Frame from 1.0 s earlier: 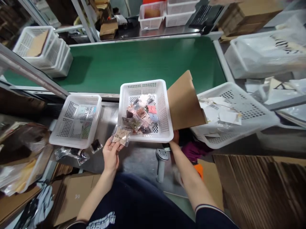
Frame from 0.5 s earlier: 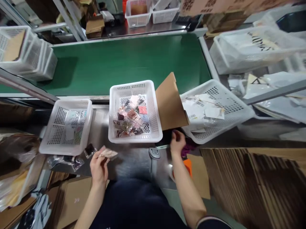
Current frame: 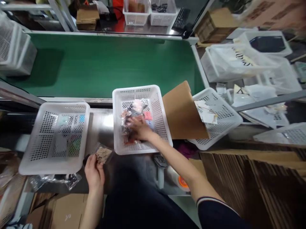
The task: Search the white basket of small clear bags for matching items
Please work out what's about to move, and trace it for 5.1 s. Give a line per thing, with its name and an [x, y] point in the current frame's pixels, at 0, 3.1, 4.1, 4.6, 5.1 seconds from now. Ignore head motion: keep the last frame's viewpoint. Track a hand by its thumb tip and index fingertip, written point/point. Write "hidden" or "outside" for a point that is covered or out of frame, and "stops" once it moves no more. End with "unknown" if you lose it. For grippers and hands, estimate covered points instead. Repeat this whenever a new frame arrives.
small clear bag of beige pieces: [103, 155] hidden [97, 159] [101, 154] [100, 147]
bunch of small clear bags of colourful beads: [134, 122] [135, 125] [134, 128] stops
right hand: [134, 134]/[130, 125] [131, 142]/[130, 137] [141, 122]/[142, 116] [131, 138]/[134, 129] [141, 159]/[142, 152]

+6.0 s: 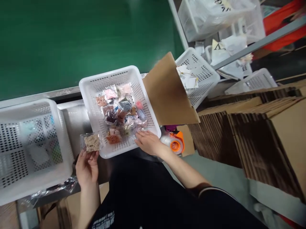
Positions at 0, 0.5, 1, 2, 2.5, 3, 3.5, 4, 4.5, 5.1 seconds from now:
small clear bag of beige pieces: [91, 142] [90, 143] [85, 146] [85, 148] [84, 147] [83, 148] [81, 147] [84, 147] [85, 142] [104, 135]
bunch of small clear bags of colourful beads: [120, 113] [119, 114] [117, 110] [120, 107] [118, 111] [118, 107] [118, 111] [117, 109] [118, 112] [118, 116]
left hand: [85, 151]/[85, 151] [84, 152]/[83, 152] [80, 155]/[79, 153] [79, 157]/[79, 156] [78, 157]/[77, 156] [77, 157]/[77, 156] [76, 157]/[75, 156] [78, 156]/[78, 155] [79, 152]/[79, 151] [97, 143]/[95, 142]
right hand: [135, 139]/[136, 133] [129, 140]/[129, 141] [138, 126]/[130, 123] [121, 134]/[114, 131] [134, 115]/[134, 108] [117, 131]/[116, 125] [130, 123]/[125, 113] [119, 126]/[117, 115] [115, 100]/[114, 89] [118, 115]/[116, 105]

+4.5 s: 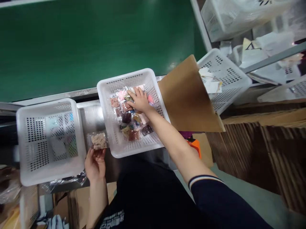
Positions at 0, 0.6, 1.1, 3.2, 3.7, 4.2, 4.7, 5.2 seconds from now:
small clear bag of beige pieces: [99, 141] [116, 136] [107, 167] [123, 159] [124, 162] [95, 167] [34, 208] outside
bunch of small clear bags of colourful beads: [131, 114] [131, 118] [133, 140] hidden hidden [133, 142] [132, 138] [134, 140]
left hand: [93, 149]/[93, 148] [110, 143]/[108, 141] [102, 175]/[102, 173] [115, 169]/[114, 165] [113, 171]/[113, 167] [89, 177]/[90, 173] [35, 225]/[34, 221] outside
right hand: [128, 102]/[128, 91] [130, 117]/[129, 107] [145, 137]/[141, 126] unknown

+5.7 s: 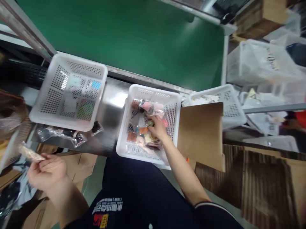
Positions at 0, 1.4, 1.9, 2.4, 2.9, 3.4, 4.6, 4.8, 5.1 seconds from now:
small clear bag of beige pieces: hidden [77, 127] [79, 125] [83, 121] [89, 120] [127, 125] [111, 120] [110, 120] [114, 122]
right hand: [151, 127]/[147, 119] [142, 130]/[140, 127] [141, 114]/[136, 112] [145, 143]/[141, 136] unknown

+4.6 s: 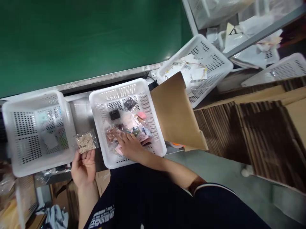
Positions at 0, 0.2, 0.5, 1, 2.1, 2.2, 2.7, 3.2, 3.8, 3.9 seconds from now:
small clear bag of beige pieces: [86, 142] [85, 143] [89, 143] [95, 143] [91, 144] [90, 144] [82, 151] [82, 152] [82, 159] [81, 159]
left hand: [78, 153]/[79, 148] [78, 153]/[79, 149] [82, 153]/[82, 150] [88, 151]/[88, 152] [85, 153]/[85, 152] [83, 154]/[84, 152] [75, 161]/[76, 158] [75, 163]/[77, 158] [75, 169]/[76, 165] [75, 170]/[76, 166]
right hand: [119, 146]/[117, 135] [124, 155]/[122, 146] [131, 155]/[123, 150] [133, 157]/[124, 152] [133, 162]/[129, 158] [132, 158]/[129, 155] [124, 133]/[126, 114] [138, 137]/[134, 134] [134, 125]/[131, 123] [133, 123]/[133, 123]

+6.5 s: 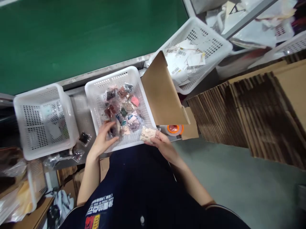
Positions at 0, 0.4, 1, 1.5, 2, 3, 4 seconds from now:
small clear bag of beige pieces: [148, 134] [151, 136] [152, 132] [153, 131] [155, 134] [157, 135] [160, 136]
left hand: [118, 136]/[115, 123] [126, 115]/[127, 107] [121, 115]/[119, 114] [122, 122]/[121, 122] [130, 123]/[130, 112] [125, 121]/[120, 129] [103, 104]/[97, 106]
right hand: [149, 137]/[145, 130] [150, 139]/[146, 134] [156, 131]/[151, 133] [160, 127]/[154, 130] [161, 130]/[154, 133] [163, 130]/[155, 135] [166, 132]/[158, 136]

